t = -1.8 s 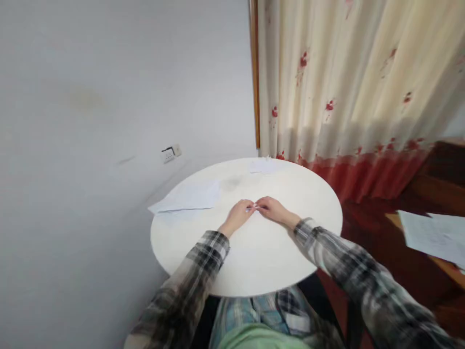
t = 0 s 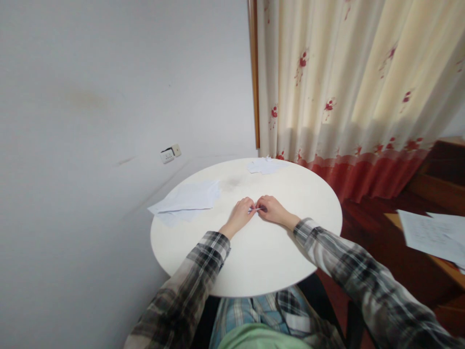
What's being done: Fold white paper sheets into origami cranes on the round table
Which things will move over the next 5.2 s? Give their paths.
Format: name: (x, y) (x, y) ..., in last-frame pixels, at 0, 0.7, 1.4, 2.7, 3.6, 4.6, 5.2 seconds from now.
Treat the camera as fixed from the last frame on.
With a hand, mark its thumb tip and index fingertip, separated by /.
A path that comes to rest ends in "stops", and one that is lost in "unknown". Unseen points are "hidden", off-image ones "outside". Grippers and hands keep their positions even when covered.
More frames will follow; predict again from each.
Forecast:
folded white origami paper: (254, 208) (255, 207) (255, 207) (255, 207) (251, 197) (251, 199) (251, 201)
left hand: (256, 211)/(255, 210) (256, 210)/(256, 204) (256, 209)/(256, 208) (256, 209)/(255, 210) (250, 198)/(250, 199) (251, 201)/(251, 199) (252, 197)/(251, 200)
right hand: (260, 211)/(257, 210) (260, 210)/(257, 206) (260, 209)/(257, 207) (257, 210)/(257, 208) (262, 201)/(258, 198) (258, 208)/(252, 201) (258, 211)/(251, 202)

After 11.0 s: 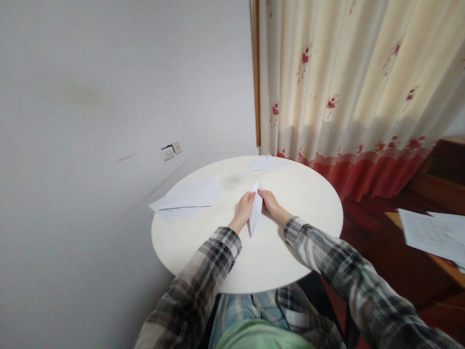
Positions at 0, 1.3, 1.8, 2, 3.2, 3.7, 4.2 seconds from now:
folded white origami paper: (256, 207) (259, 209) (261, 215) (260, 213) (260, 214) (251, 204) (241, 198)
left hand: (255, 194)/(255, 200) (264, 201)/(263, 199) (271, 210)/(270, 208) (268, 206)/(268, 203) (268, 207)/(268, 203) (253, 193)/(251, 193) (237, 189)/(236, 192)
right hand: (256, 191)/(259, 198) (255, 196)/(257, 196) (267, 184)/(267, 188) (273, 180)/(267, 183) (269, 181)/(264, 190) (249, 204)/(254, 210) (249, 215)/(252, 216)

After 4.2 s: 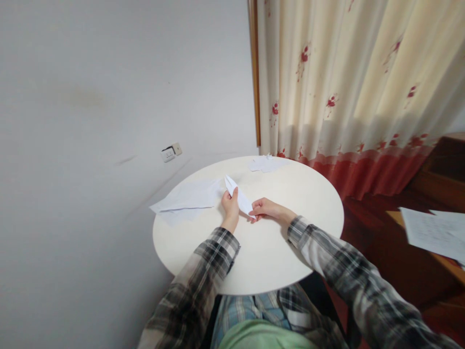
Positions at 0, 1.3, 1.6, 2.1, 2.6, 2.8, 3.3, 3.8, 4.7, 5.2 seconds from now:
folded white origami paper: (240, 198) (252, 203) (256, 205) (255, 205) (257, 204) (256, 205) (254, 205) (253, 206) (258, 205) (258, 204)
left hand: (237, 189)/(236, 192) (250, 196)/(250, 200) (253, 199)/(250, 199) (251, 200)/(254, 199) (252, 204)/(255, 197) (253, 203)/(253, 197) (253, 203)/(253, 199) (253, 201)/(253, 203) stops
right hand: (249, 215)/(252, 216) (254, 201)/(257, 203) (256, 200)/(261, 198) (260, 198)/(259, 198) (260, 200)/(260, 197) (258, 202)/(259, 198) (256, 205)/(257, 199) (255, 201)/(258, 203) (258, 198)/(263, 200) (258, 198)/(261, 194)

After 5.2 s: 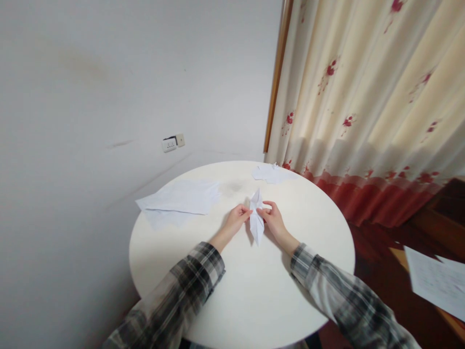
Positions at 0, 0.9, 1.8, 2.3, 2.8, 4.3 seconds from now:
folded white origami paper: (256, 216) (256, 218) (255, 229) (256, 231) (253, 224) (255, 208)
left hand: (253, 211)/(249, 214) (258, 217)/(255, 216) (261, 227)/(261, 224) (262, 226)/(261, 228) (258, 216)/(260, 216) (252, 210)/(253, 202)
right hand: (258, 209)/(262, 205) (257, 211)/(260, 206) (256, 212)/(256, 214) (259, 208)/(261, 215) (257, 210)/(259, 215) (259, 209)/(260, 204)

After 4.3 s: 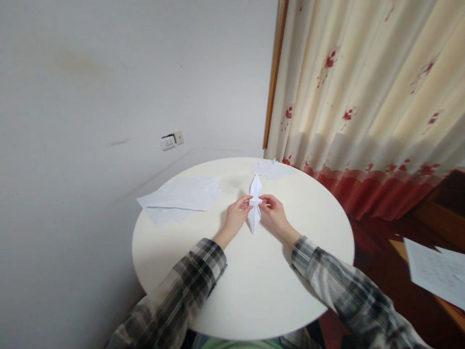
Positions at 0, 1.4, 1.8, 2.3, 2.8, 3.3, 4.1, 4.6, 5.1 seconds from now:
folded white origami paper: (255, 204) (254, 203) (256, 211) (255, 212) (254, 214) (253, 213) (259, 220) (260, 216) (258, 208)
left hand: (253, 206)/(253, 198) (250, 202)/(252, 200) (252, 204)/(252, 201) (253, 205)/(255, 205) (253, 206)/(256, 206) (252, 205)/(254, 206) (264, 211)/(260, 216) (265, 215)/(268, 222) (261, 212)/(258, 219)

